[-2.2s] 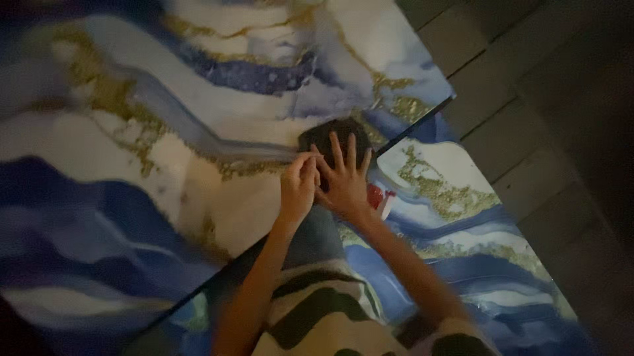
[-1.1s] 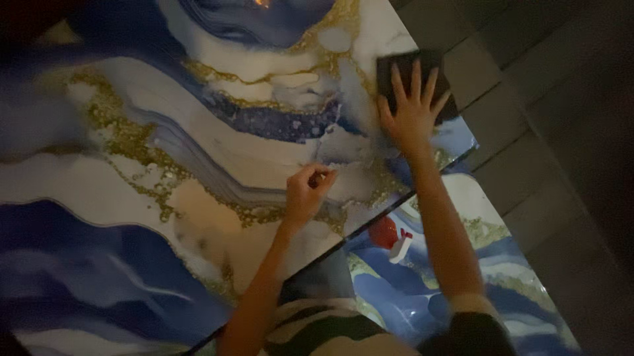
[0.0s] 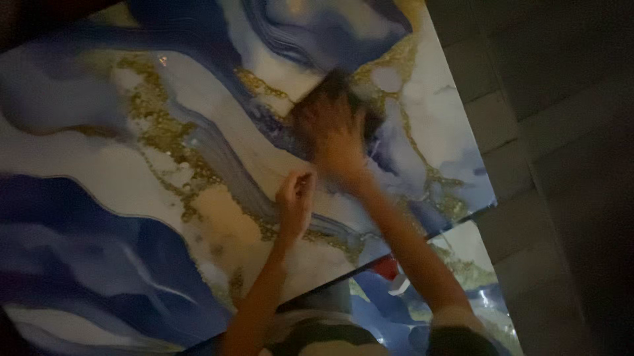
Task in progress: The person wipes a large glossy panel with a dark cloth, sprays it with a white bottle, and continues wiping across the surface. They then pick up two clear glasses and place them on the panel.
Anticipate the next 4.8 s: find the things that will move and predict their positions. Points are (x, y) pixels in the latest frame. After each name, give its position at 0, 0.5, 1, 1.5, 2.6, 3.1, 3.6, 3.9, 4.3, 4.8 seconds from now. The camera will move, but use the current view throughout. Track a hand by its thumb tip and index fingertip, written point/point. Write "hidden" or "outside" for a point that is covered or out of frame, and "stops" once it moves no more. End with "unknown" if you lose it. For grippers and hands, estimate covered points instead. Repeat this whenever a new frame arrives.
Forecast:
dark folded cloth: (337, 113) (302, 153) (286, 200) (241, 189) (174, 193) (137, 191) (145, 195) (194, 185) (120, 153) (119, 166)
left hand: (312, 176)/(312, 174) (278, 204)/(277, 198) (254, 226)/(255, 222) (211, 222)/(214, 218) (151, 259)/(148, 252) (142, 256)/(150, 248) (150, 249)/(121, 236) (152, 254)/(122, 239) (121, 274)/(93, 264) (117, 277)/(96, 267)
right hand: (314, 147)/(314, 117) (291, 193)/(281, 172) (271, 239)/(256, 216) (221, 220)/(211, 196) (169, 232)/(147, 211) (147, 232)/(125, 208) (146, 239)/(124, 214) (189, 229)/(168, 205) (115, 193)/(93, 161) (113, 205)/(90, 180)

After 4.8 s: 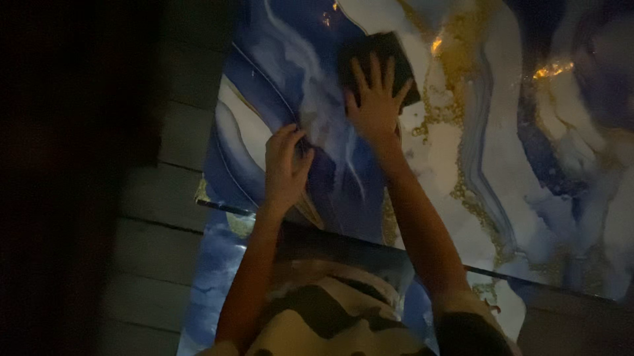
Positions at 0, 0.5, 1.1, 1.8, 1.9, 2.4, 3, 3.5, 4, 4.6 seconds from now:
dark folded cloth: (377, 72) (343, 48) (419, 172) (443, 212) (501, 232) (567, 261) (522, 251) (545, 262) (527, 254) (593, 230)
left hand: (314, 153)/(304, 131) (304, 149)/(302, 138) (335, 208)/(335, 196) (428, 238)/(432, 209) (437, 239)/(443, 208) (484, 255)/(496, 226) (513, 271)/(529, 248) (517, 267)/(537, 246) (524, 261)/(543, 245) (535, 231)/(545, 211)
right hand: (339, 95)/(343, 63) (312, 76)/(309, 41) (377, 193)/(388, 166) (408, 220)/(430, 196) (464, 219)/(490, 201) (531, 244)/(560, 235) (480, 254)/(510, 240) (500, 262)/(524, 250) (485, 263)/(508, 245) (554, 225)/(581, 217)

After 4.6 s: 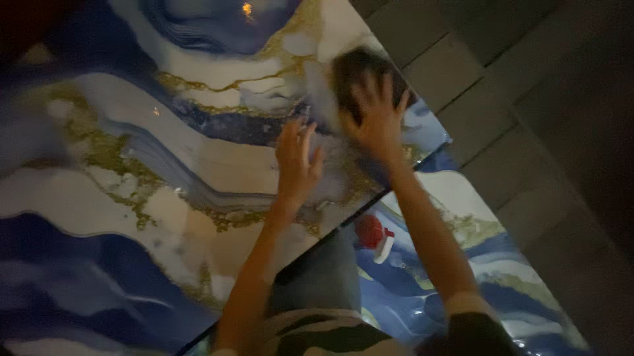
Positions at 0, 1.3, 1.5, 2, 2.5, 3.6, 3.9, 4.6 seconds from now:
dark folded cloth: (371, 84) (298, 131) (356, 103) (345, 163) (302, 176) (253, 172) (257, 180) (263, 217)
left hand: (323, 144)/(313, 121) (275, 141)/(265, 127) (275, 161)/(273, 150) (263, 213)/(263, 204) (228, 220)/(227, 214) (221, 200)/(219, 192) (231, 224)/(230, 215) (251, 240)/(244, 225)
right hand: (345, 114)/(353, 85) (296, 178)/(280, 154) (331, 140)/(333, 109) (316, 188)/(328, 161) (275, 203)/(280, 172) (250, 210)/(236, 183) (264, 228)/(248, 205) (272, 240)/(268, 209)

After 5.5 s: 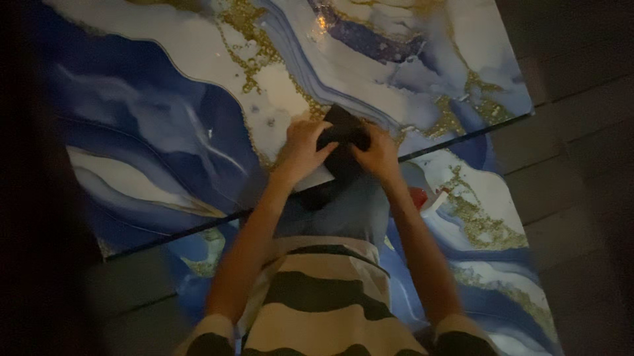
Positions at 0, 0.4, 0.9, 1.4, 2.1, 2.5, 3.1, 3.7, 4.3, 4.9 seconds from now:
dark folded cloth: (344, 140) (348, 144) (347, 146) (345, 138) (336, 127) (327, 76) (323, 111) (330, 121) stops
left hand: (337, 142)/(331, 125) (327, 141)/(324, 133) (338, 142)/(333, 124) (330, 141)/(313, 108) (320, 117)/(308, 103) (307, 100)/(300, 78) (309, 137)/(306, 126) (311, 109)/(324, 85) (306, 123)/(313, 116) (320, 126)/(313, 106)
right hand: (349, 143)/(360, 118) (358, 146)/(366, 127) (362, 151)/(365, 127) (366, 137)/(366, 111) (359, 121)/(358, 107) (359, 84)/(358, 69) (346, 121)/(349, 104) (342, 128)/(344, 101) (352, 116)/(338, 108) (351, 134)/(345, 114)

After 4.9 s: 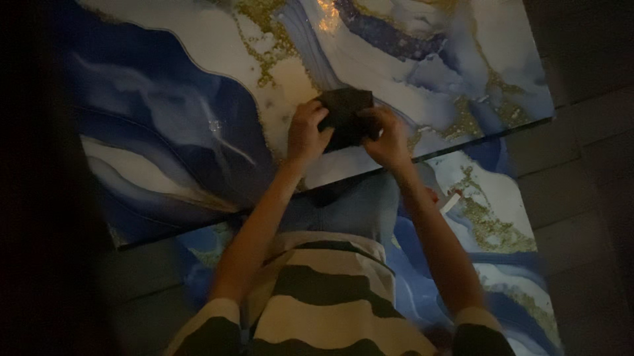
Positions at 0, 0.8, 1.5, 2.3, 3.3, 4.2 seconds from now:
dark folded cloth: (347, 117) (338, 116) (339, 117) (343, 121) (306, 141) (255, 57)
left hand: (334, 123)/(329, 103) (335, 141)/(324, 102) (331, 130)/(327, 122) (319, 98)/(316, 86) (282, 127)/(266, 108) (212, 140)/(214, 138)
right hand: (365, 133)/(361, 112) (352, 124)/(349, 117) (370, 131)/(367, 114) (363, 78)/(371, 74) (326, 127)/(324, 103) (230, 80)/(223, 48)

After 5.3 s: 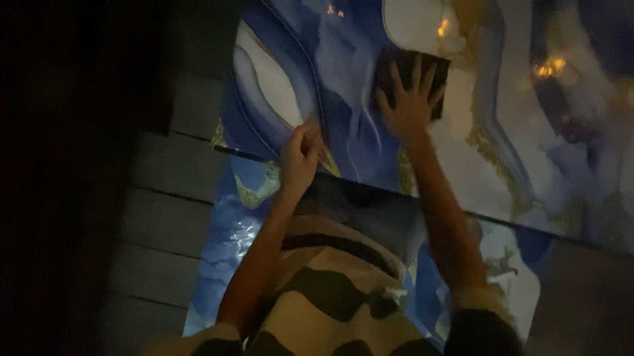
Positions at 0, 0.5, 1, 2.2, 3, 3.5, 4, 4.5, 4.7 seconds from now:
dark folded cloth: (411, 85) (392, 71) (347, 60) (258, 95) (293, 31) (330, 61) (355, 119) (396, 142) (447, 182)
left hand: (316, 136)/(315, 127) (300, 133)/(300, 128) (284, 130)/(282, 128) (250, 123)/(253, 117) (282, 93)/(285, 90) (319, 95)/(321, 94) (352, 135)/(345, 133) (370, 152)/(369, 145) (380, 159)/(376, 156)
right hand: (375, 89)/(391, 58) (355, 82)/(367, 51) (317, 77)/(319, 47) (250, 124)/(243, 95) (267, 54)/(262, 18) (306, 78)/(313, 48) (331, 139)/(343, 109) (377, 150)/(390, 123) (415, 182)/(440, 162)

